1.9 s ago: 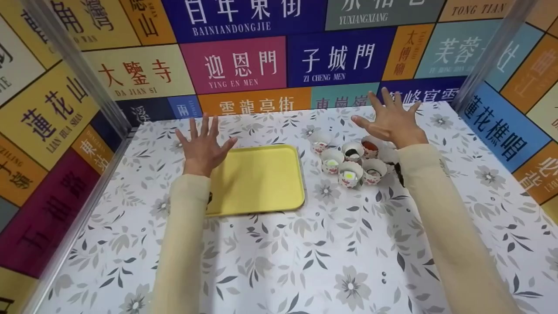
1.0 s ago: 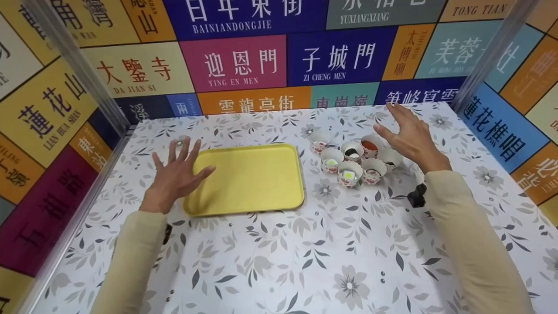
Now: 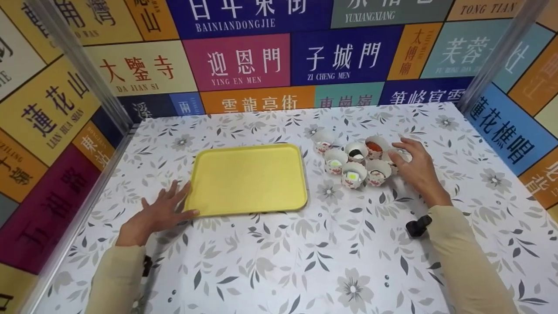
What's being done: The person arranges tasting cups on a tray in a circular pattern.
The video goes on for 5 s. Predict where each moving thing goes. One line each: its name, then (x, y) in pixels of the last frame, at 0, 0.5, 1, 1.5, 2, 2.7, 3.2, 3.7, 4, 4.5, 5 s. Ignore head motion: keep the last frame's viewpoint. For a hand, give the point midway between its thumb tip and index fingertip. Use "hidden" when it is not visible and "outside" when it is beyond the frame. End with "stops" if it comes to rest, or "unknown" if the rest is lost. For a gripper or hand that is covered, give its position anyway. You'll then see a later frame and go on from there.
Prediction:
floral paper cup with dark contents: (391, 160) (391, 160) (395, 161) (394, 160) (395, 160) (395, 160) (396, 159) (402, 156) (408, 152) (403, 142) (389, 144)
right hand: (396, 143) (399, 146) (400, 147) (397, 148) (400, 151) (399, 154) (400, 152) (406, 146) (409, 142) (405, 134) (392, 136)

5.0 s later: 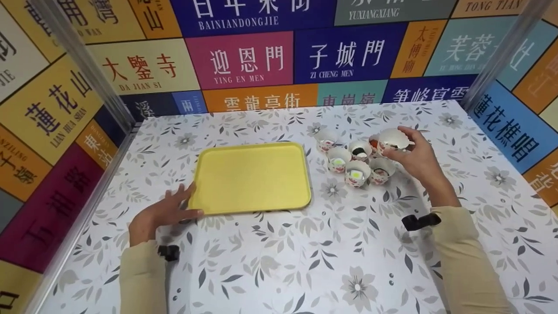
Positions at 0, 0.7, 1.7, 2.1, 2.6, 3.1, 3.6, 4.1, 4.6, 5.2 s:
floral paper cup with dark contents: (393, 142) (371, 148) (323, 145) (300, 147) (279, 147) (271, 152) (260, 154) (253, 151) (249, 147) (246, 148)
right hand: (396, 134) (375, 139) (325, 139) (303, 141) (283, 141) (274, 146) (264, 147) (260, 145) (256, 141) (253, 142)

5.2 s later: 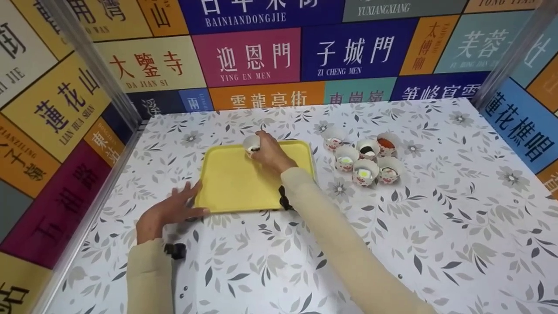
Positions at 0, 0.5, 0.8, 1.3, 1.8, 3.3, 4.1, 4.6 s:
right hand: (260, 140) (259, 140) (260, 141) (267, 136) (279, 144) (359, 148) (387, 152) (394, 153)

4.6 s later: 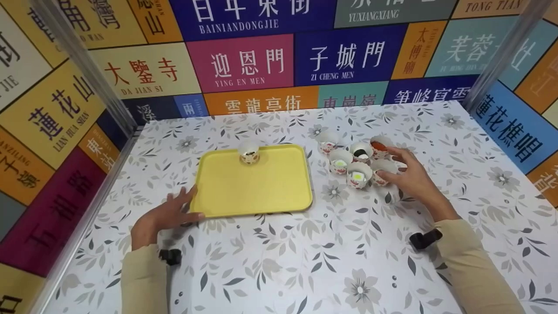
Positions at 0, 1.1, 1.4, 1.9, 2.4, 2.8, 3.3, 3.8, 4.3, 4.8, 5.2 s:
floral paper cup with pale contents: (384, 172) (383, 172) (383, 172) (385, 167) (384, 164) (377, 163) (360, 160) (337, 164) (320, 167) (299, 172) (285, 172)
right hand: (386, 155) (384, 165) (384, 164) (387, 159) (387, 156) (379, 155) (362, 153) (340, 157) (323, 160) (302, 167) (288, 167)

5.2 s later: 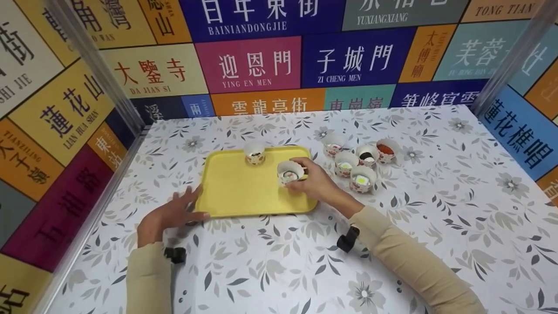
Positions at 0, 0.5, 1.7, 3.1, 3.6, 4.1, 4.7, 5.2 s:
floral paper cup with pale contents: (290, 174) (280, 172) (272, 162) stops
right hand: (294, 168) (285, 166) (278, 158) (277, 154) (279, 151) (285, 150) (313, 149) (332, 147)

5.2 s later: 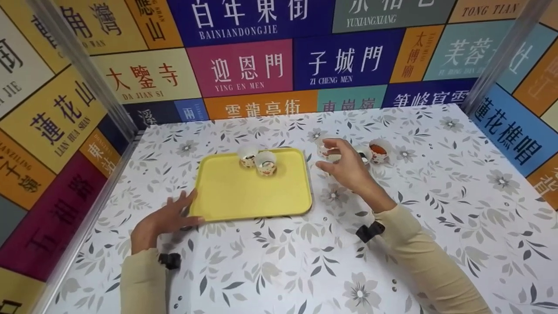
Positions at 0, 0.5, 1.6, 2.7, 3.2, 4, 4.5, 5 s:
floral paper cup with yellow contents: (355, 180) (355, 180) (355, 180) (356, 179) (356, 180) (353, 182) (348, 184) (338, 188)
right hand: (325, 148) (350, 152) (366, 169) (361, 173) (360, 174) (357, 176) (352, 179) (343, 183)

